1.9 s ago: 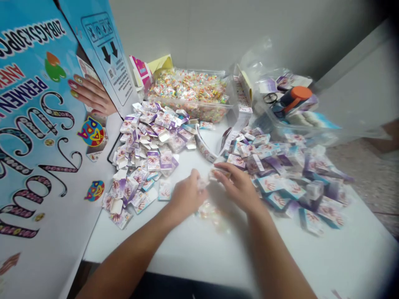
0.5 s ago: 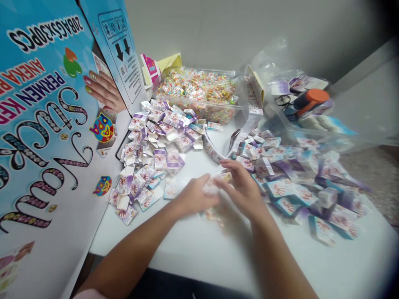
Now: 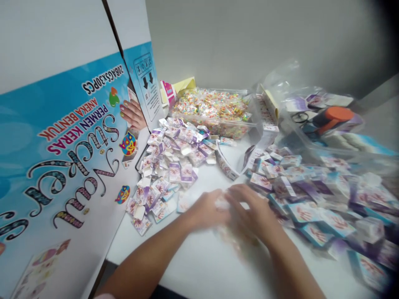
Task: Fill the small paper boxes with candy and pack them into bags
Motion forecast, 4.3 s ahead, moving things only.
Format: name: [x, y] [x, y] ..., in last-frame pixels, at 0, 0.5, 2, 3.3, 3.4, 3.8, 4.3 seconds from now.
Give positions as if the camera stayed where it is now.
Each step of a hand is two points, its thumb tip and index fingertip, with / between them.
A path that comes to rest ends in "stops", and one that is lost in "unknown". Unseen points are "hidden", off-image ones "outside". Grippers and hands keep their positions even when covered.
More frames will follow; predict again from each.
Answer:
small teal and white paper box: [222, 203] [223, 203] [218, 194] [222, 197] [223, 193] [219, 191] [217, 192]
left hand: [231, 214]/[227, 206] [233, 219]/[232, 207] [226, 204]/[223, 194] [230, 207]/[228, 197] [229, 205]/[226, 197] [228, 203]/[221, 189] [216, 189]/[219, 194]
right hand: [230, 198]/[228, 193] [232, 204]/[227, 196] [220, 201]/[218, 182] [223, 198]/[217, 206] [223, 198]/[217, 200] [224, 200]/[216, 193] [222, 199]/[216, 195]

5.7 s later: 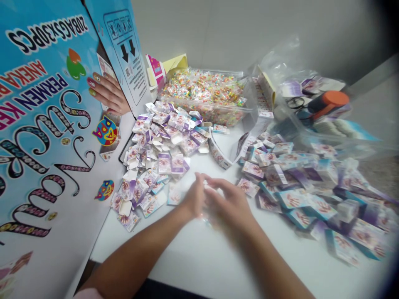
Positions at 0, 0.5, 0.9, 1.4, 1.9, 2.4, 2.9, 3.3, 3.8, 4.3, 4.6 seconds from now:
right hand: [208, 190]/[206, 186] [212, 190]/[205, 187] [212, 189]/[205, 186] [213, 190]/[206, 186] [210, 187]/[210, 192] [208, 194]/[203, 190] [212, 190]/[208, 193] stops

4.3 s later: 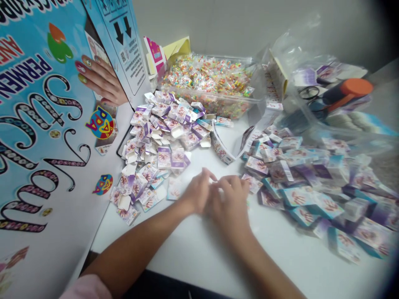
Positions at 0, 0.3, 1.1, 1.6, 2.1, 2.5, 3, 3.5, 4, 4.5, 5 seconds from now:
small teal and white paper box: hidden [208, 190] [213, 179] [222, 181] [223, 183] [224, 186] [224, 188] [226, 192] [224, 191] [218, 190] [211, 184]
left hand: [204, 168]/[216, 182] [201, 166]/[215, 182] [226, 187]/[215, 172] [229, 194]/[227, 173] [230, 198]/[228, 172] [229, 197]/[228, 175] [236, 208]/[230, 177] [236, 217]/[232, 177] [235, 206]/[232, 179] [225, 194]/[223, 176] [223, 188]/[204, 163]
right hand: [216, 187]/[212, 190] [214, 186]/[210, 189] [226, 177]/[228, 181] [233, 181]/[235, 188] [230, 183]/[237, 196] [223, 187]/[239, 201] [233, 188]/[239, 202] [229, 190]/[241, 205] [227, 194]/[241, 203] [220, 192]/[230, 203] [219, 187]/[222, 195]

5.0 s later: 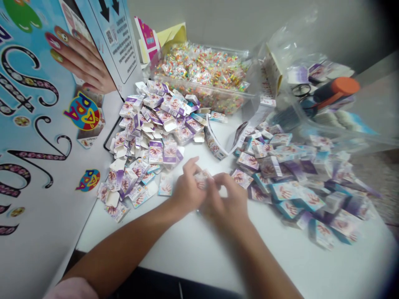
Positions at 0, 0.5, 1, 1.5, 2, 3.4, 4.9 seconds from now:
small teal and white paper box: [203, 179] [350, 163] hidden hidden hidden hidden hidden
nail sticker strip: hidden hidden hidden hidden hidden [242, 154] [209, 179]
left hand: [214, 183]/[196, 158] [213, 185]/[205, 168] [208, 178]/[203, 168] [207, 175]/[203, 166] [209, 176]/[205, 166] [209, 178]/[209, 163] [209, 170]/[207, 176]
right hand: [210, 182]/[213, 190] [362, 173]/[345, 184] [313, 187]/[328, 181] [290, 159]/[324, 148] [300, 153]/[322, 142] [252, 178]/[251, 176] [211, 182]/[208, 172]

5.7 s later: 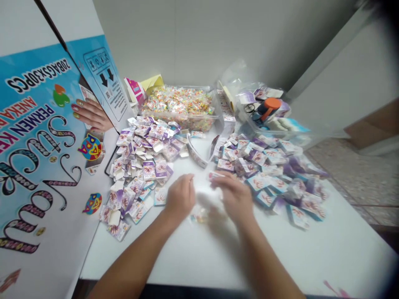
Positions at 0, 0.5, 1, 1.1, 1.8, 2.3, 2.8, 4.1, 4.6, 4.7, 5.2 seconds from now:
small teal and white paper box: [160, 195] [170, 187] [180, 179] [184, 177] [191, 181] [187, 180] [196, 183] [200, 192] [197, 186] [199, 184] [193, 183]
small wrapped candy: hidden hidden hidden hidden [216, 167] [200, 192] [217, 178] hidden hidden hidden hidden
left hand: [193, 181]/[195, 176] [167, 191]/[158, 187] [184, 181]/[176, 162] [188, 180]/[180, 161] [199, 187]/[192, 181] [200, 184]/[193, 176] [207, 189]/[196, 180] [209, 197]/[205, 197] [206, 193]/[203, 185] [207, 194]/[204, 188] [196, 184]/[197, 184]
right hand: [220, 183]/[211, 184] [227, 203]/[220, 195] [220, 201]/[221, 202] [219, 201]/[220, 203] [214, 180]/[215, 183] [204, 188]/[204, 190] [222, 180]/[221, 177] [207, 190]/[205, 188] [203, 189]/[198, 186] [204, 189]/[201, 188] [199, 193]/[197, 182]

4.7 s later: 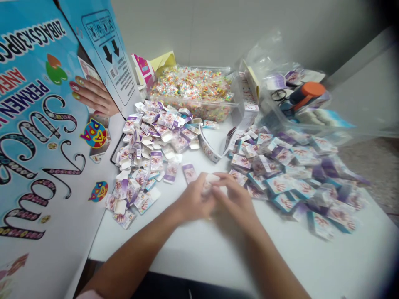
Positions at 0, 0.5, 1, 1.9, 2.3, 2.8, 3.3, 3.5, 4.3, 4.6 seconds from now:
small teal and white paper box: [210, 183] [203, 181] [203, 188] [203, 183] [261, 163] hidden hidden hidden hidden hidden
nail sticker strip: hidden hidden hidden hidden hidden hidden hidden [210, 151] [227, 178] [210, 191]
left hand: [219, 194]/[215, 187] [207, 181]/[207, 181] [187, 166]/[214, 178] [196, 171]/[209, 180] [206, 187]/[206, 172] [193, 179]/[197, 177] [190, 180]/[200, 174] [192, 179]/[199, 175] [215, 190]/[210, 185] [195, 166]/[203, 175]
right hand: [214, 188]/[211, 187] [209, 192]/[208, 180] [207, 192]/[206, 193] [202, 196]/[200, 197] [263, 172]/[271, 169] [228, 177]/[226, 178] [214, 165]/[220, 168] [216, 157]/[221, 161] [240, 175]/[244, 171] [210, 201]/[202, 187]

